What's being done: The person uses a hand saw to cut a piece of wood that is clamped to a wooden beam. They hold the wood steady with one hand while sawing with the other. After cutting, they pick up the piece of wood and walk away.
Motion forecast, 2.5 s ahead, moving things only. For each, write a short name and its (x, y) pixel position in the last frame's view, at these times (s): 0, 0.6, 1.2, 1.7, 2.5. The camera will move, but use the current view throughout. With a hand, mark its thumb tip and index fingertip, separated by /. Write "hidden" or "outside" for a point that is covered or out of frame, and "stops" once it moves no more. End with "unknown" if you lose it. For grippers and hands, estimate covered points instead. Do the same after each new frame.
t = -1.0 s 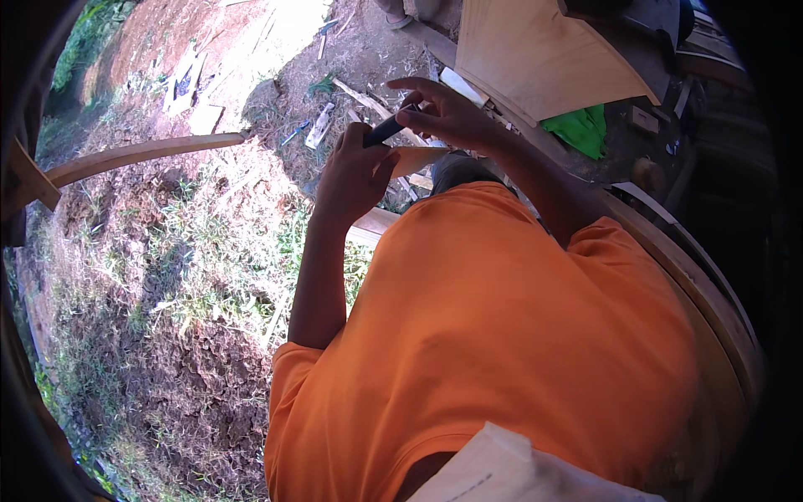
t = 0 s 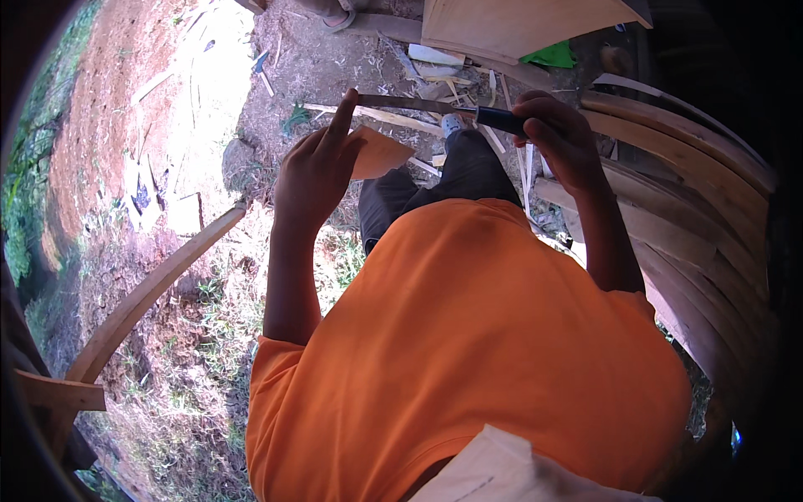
long-bladed tool with dark handle: (442, 109) (489, 118) (526, 125) (501, 96) hidden
thin tan plywood piece: (376, 153) (380, 135) (430, 116) (418, 99) (426, 133)
left hand: (361, 143)/(353, 91) (373, 136)/(375, 113) (417, 115)/(416, 112) (411, 90)/(407, 85) (419, 121)/(413, 114)
right hand: (529, 124)/(515, 113) (540, 139)/(530, 133) (533, 130)/(533, 133) (494, 97)/(495, 100) (508, 160)/(508, 163)

